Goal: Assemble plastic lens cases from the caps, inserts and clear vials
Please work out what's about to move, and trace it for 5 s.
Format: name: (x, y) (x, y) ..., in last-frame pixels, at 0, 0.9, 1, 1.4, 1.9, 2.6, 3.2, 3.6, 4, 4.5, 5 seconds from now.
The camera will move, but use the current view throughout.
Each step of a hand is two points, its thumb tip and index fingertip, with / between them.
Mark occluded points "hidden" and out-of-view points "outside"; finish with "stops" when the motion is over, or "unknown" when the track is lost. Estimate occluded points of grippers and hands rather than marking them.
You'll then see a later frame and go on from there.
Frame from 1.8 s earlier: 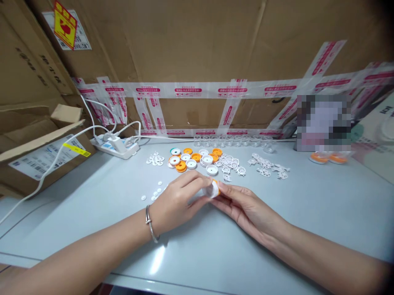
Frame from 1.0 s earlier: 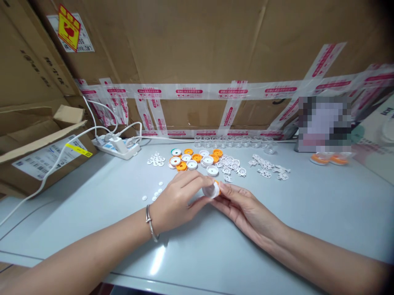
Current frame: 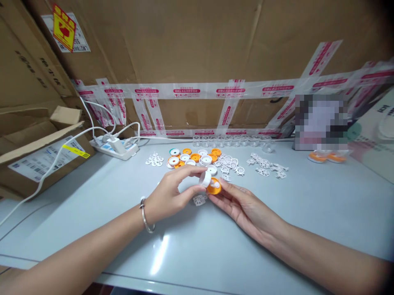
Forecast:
orange cap with small white gears: (214, 187) (215, 188) (214, 190) (210, 196) (211, 196) (213, 194) (213, 193) (215, 193) (215, 189) stops
round white cap insert: (206, 179) (192, 183) stops
left hand: (204, 188)/(209, 171) (201, 189)/(206, 179) (205, 192)/(212, 186) (205, 190)/(206, 193) (206, 196)/(207, 196) (204, 202)/(205, 201) (203, 203)/(208, 201) (202, 203)/(211, 198) (190, 185)/(193, 179) (201, 200)/(212, 191) (208, 201)/(215, 185)
right hand: (219, 178)/(211, 180) (220, 180)/(214, 182) (218, 182)/(212, 185) (214, 188)/(208, 193) (214, 189)/(208, 191) (216, 189)/(209, 188) (217, 189)/(209, 187) (217, 187)/(210, 186) (219, 184)/(213, 183) stops

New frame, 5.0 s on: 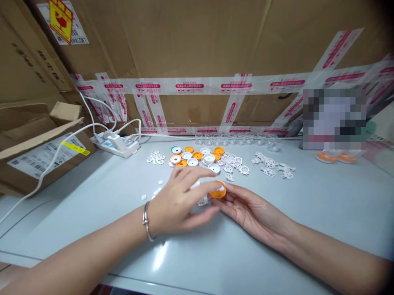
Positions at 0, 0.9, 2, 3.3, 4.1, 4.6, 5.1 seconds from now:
round white cap insert: (195, 185) (208, 179) (214, 188) (215, 189) (212, 184) (211, 180) (205, 181)
left hand: (211, 203)/(218, 186) (207, 183)/(214, 169) (217, 199)/(216, 180) (207, 195)/(221, 190) (210, 192)/(217, 177) (210, 187)/(216, 173) (205, 181)/(211, 172)
right hand: (223, 185)/(216, 182) (225, 180)/(218, 178) (223, 184)/(216, 183) (220, 196)/(221, 191) (225, 181)/(219, 180) stops

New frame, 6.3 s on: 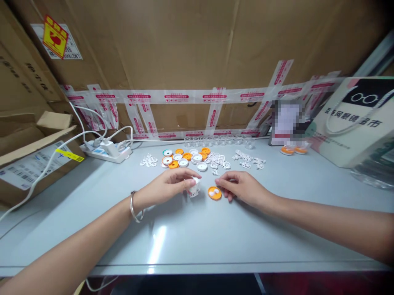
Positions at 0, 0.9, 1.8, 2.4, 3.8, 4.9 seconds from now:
round white cap insert: (195, 184) (215, 180) (213, 186) (215, 188) (214, 190) (214, 193)
left hand: (198, 181)/(202, 179) (215, 180)/(210, 183) (212, 188)/(209, 188) (212, 190)/(211, 190) (208, 189)/(211, 193) (204, 193)/(209, 200)
right hand: (215, 180)/(218, 188) (219, 181)/(217, 180) (218, 202)/(214, 190) (216, 199)/(215, 191) (216, 198)/(218, 194) (214, 202)/(213, 192)

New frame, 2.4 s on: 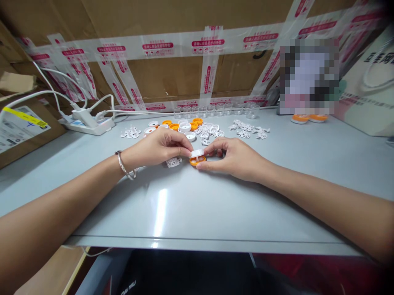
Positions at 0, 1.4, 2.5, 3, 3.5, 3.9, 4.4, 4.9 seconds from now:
orange cap with small white gears: (198, 161) (195, 163) (192, 167) (193, 168) (194, 168) (196, 169) (193, 168) (193, 166)
round white cap insert: (197, 153) (196, 156) (194, 158) (197, 158) (197, 160) (193, 160) (191, 159) (191, 157)
left hand: (192, 155)/(193, 157) (187, 153)/(192, 159) (180, 157)/(189, 168) (184, 158)/(193, 168) (192, 163)/(197, 166) (193, 166)/(200, 157) (190, 164)/(200, 160) (189, 161)/(198, 150)

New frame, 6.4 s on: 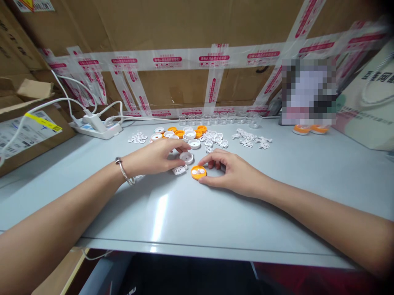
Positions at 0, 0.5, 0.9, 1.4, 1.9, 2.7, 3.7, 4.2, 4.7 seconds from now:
round white cap insert: (187, 157) hidden hidden hidden hidden (190, 158) (198, 154) (198, 163) (199, 163)
left hand: (187, 162)/(192, 152) (197, 172)/(199, 174) (195, 169)/(196, 172) (195, 167)/(196, 171) (194, 169)/(194, 173) (189, 163)/(188, 160) (193, 150)/(193, 152) (183, 173)/(180, 166) (207, 191)/(195, 165)
right hand: (200, 178)/(198, 169) (200, 179)/(201, 171) (200, 179)/(201, 172) (201, 179)/(202, 171) (200, 177)/(204, 172) (200, 178)/(195, 170) (202, 149)/(202, 155) (200, 158)/(202, 162) (201, 160)/(205, 163)

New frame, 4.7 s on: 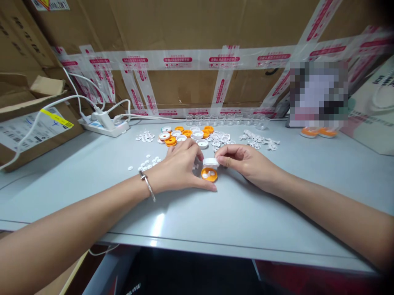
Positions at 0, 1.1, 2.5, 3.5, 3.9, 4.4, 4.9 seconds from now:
round white cap insert: (211, 163) (209, 168) (208, 171) (206, 163) (205, 162) (205, 160) (207, 165)
white lens basket holder: (196, 165) (196, 165) (196, 165) (196, 165) (196, 165) (196, 165) (188, 161)
left hand: (218, 190)/(204, 164) (214, 182)/(206, 168) (210, 185)/(206, 168) (207, 172)/(203, 168) (209, 170)/(202, 166) (208, 170)/(207, 153) (190, 161)/(190, 160)
right hand: (213, 160)/(216, 163) (212, 165)/(215, 169) (220, 170)/(215, 179) (211, 170)/(207, 162) (209, 170)/(213, 154) (210, 169)/(214, 153) (212, 174)/(212, 157)

